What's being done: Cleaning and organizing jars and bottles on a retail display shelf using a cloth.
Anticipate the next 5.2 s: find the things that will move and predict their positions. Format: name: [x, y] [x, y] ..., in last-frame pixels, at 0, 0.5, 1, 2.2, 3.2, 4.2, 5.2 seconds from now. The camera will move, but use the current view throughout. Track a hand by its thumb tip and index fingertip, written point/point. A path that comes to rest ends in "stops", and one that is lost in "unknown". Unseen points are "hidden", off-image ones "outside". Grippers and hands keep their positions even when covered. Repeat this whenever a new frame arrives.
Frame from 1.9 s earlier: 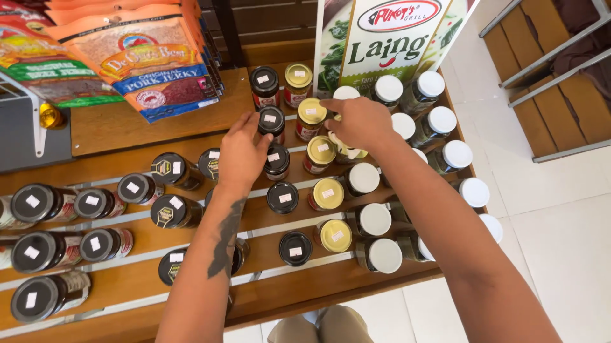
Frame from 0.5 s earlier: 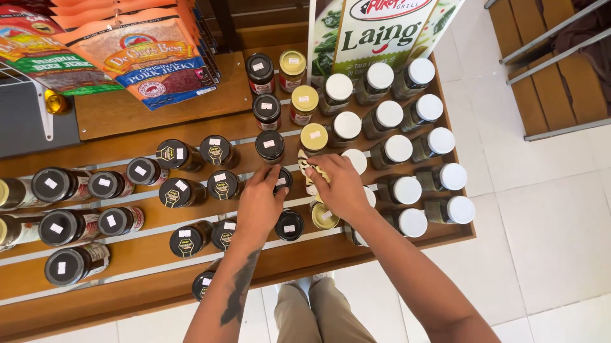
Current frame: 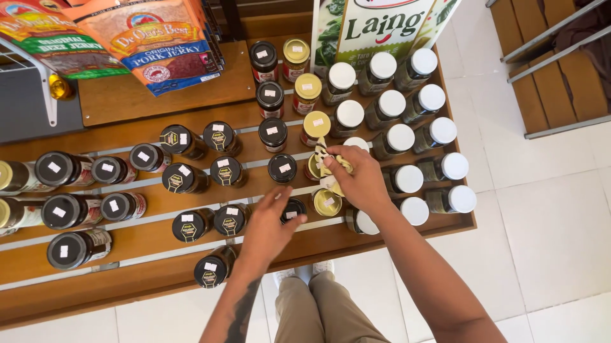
yellow patterned cloth: [330, 171] [330, 180] [297, 220] [416, 232] [463, 221] [459, 208] [455, 219]
white-lidded glass jar: [364, 222] [364, 222] [364, 222] [364, 222] [401, 232] [418, 222] [416, 227]
left hand: [304, 218]/[289, 187] [305, 232]/[294, 196] [269, 203]/[291, 196] [375, 271]/[365, 231] [422, 232]/[388, 223] [448, 229]/[407, 213] [445, 235]/[402, 217]
right hand: [326, 162]/[329, 151] [328, 195]/[330, 182] [302, 227]/[303, 206] [439, 220]/[428, 207] [470, 201]/[451, 199] [446, 180]/[430, 187] [436, 189]/[425, 202]

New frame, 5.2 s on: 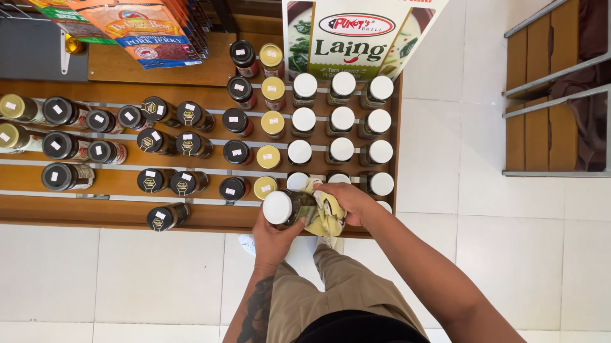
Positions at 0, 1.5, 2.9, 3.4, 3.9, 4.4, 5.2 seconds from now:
yellow patterned cloth: [326, 212] [321, 208] [336, 211] [343, 209] [369, 203] [327, 184] [289, 199]
white-lidded glass jar: [285, 208] [294, 208] [291, 234] [290, 226] [283, 226] stops
left hand: [303, 220]/[282, 198] [313, 226]/[291, 192] [294, 244]/[294, 212] [290, 237]/[280, 205] [275, 230]/[274, 207] [288, 201]/[291, 183] [276, 233]/[272, 214]
right hand: [317, 184]/[312, 193] [313, 183]/[302, 186] [352, 201]/[343, 189] [359, 200]/[351, 185] [382, 195]/[378, 182] [316, 199]/[326, 178] [284, 236]/[279, 215]

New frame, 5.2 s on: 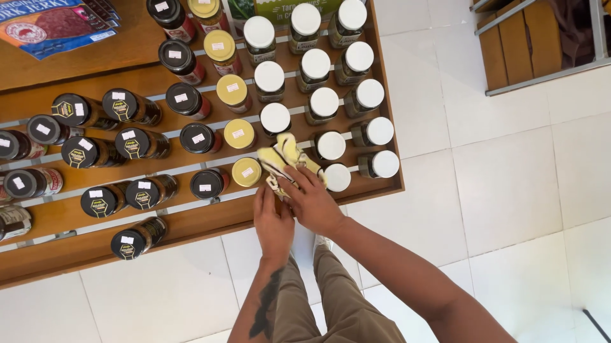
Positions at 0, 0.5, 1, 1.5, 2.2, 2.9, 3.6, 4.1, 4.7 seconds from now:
yellow patterned cloth: [285, 160] [276, 139] [326, 146] [345, 137] [330, 132] [332, 136] [387, 160] [368, 123] [384, 124]
left hand: [281, 203]/[270, 182] [286, 198]/[276, 183] [305, 188]/[292, 162] [329, 192]/[318, 168] [316, 172]/[310, 150] [315, 158]/[316, 142] [364, 183]/[360, 160] [351, 165]/[358, 143] [349, 165]/[351, 136]
right hand: [292, 203]/[280, 180] [293, 167]/[275, 145] [322, 175]/[320, 151] [345, 171]/[339, 147] [334, 158]/[329, 137] [336, 165]/[327, 143] [388, 165]/[395, 151] [370, 141]/[371, 123] [382, 141]/[387, 122]

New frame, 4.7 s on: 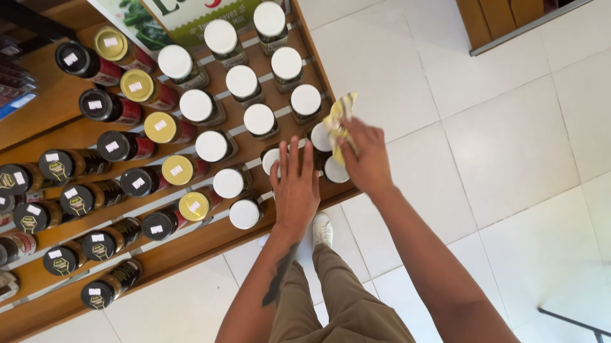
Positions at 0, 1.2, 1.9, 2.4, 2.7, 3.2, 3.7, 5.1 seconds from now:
yellow patterned cloth: [340, 122] [216, 176] [249, 118] [289, 103] [300, 106] [284, 71] [268, 57] [183, 98]
left hand: [314, 173]/[307, 143] [222, 203]/[185, 167] [239, 159]/[223, 129] [269, 143]/[254, 111] [275, 134]/[266, 110] [272, 107]/[266, 82] [255, 112]/[219, 71] [207, 132]/[156, 95]
right hand: [343, 140]/[343, 120] [234, 200]/[217, 186] [252, 139]/[250, 116] [292, 114]/[293, 96] [307, 110]/[309, 91] [284, 84]/[288, 55] [261, 75]/[270, 55] [211, 122]/[188, 104]

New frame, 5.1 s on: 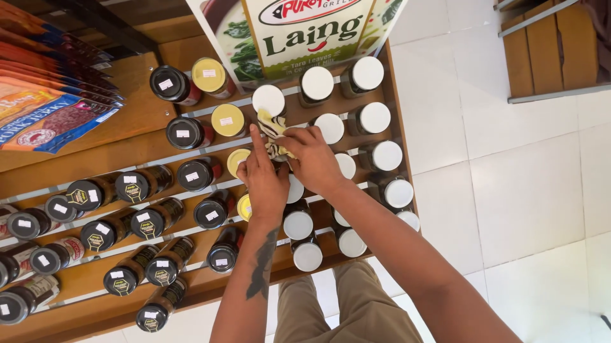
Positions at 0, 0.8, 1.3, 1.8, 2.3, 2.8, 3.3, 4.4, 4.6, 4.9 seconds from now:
yellow patterned cloth: [273, 134] [268, 90] [298, 77] [351, 66] [309, 68] [245, 102] [263, 123] [272, 133] [306, 124] [369, 101]
left hand: [284, 167]/[250, 131] [270, 134]/[258, 101] [296, 123]/[295, 97] [303, 122]/[300, 98] [283, 128]/[263, 102] [244, 144]/[223, 129] [273, 170]/[255, 149] [270, 168]/[259, 145] [277, 164]/[265, 139] [299, 167]/[289, 145]
right hand: [294, 160]/[278, 141] [284, 120]/[271, 96] [308, 99]/[302, 74] [348, 86]/[354, 61] [313, 100]/[307, 80] [262, 118]/[249, 96] [273, 151]/[263, 129] [286, 164]/[271, 141] [314, 146]/[306, 122] [362, 133]/[360, 112]

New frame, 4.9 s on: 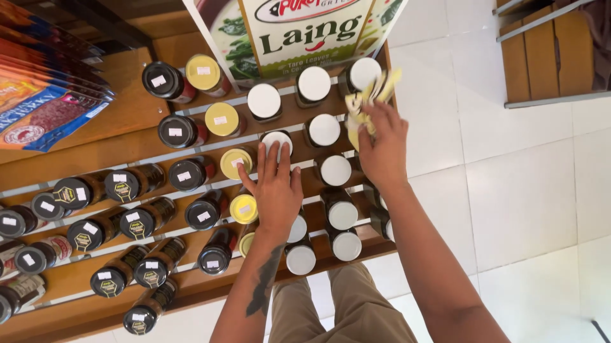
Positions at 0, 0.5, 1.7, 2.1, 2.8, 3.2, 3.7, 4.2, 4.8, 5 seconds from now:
yellow patterned cloth: [368, 103] [337, 156] [313, 218] [265, 232] [333, 231] [382, 196] [393, 206] [327, 244] [246, 239] [234, 236]
left hand: [296, 168]/[286, 146] [336, 195]/[331, 169] [280, 256]/[276, 229] [258, 269]/[252, 241] [321, 249]/[323, 224] [340, 226]/[340, 206] [345, 222]/[343, 202] [312, 271]/[302, 252] [245, 263]/[231, 247] [243, 262]/[229, 245]
right hand: [360, 135]/[360, 114] [345, 191]/[339, 165] [325, 251]/[312, 226] [275, 271]/[262, 249] [348, 258]/[339, 234] [386, 221]/[384, 198] [397, 229]/[397, 210] [343, 273]/[331, 251] [255, 264]/[240, 245] [249, 262]/[232, 243]

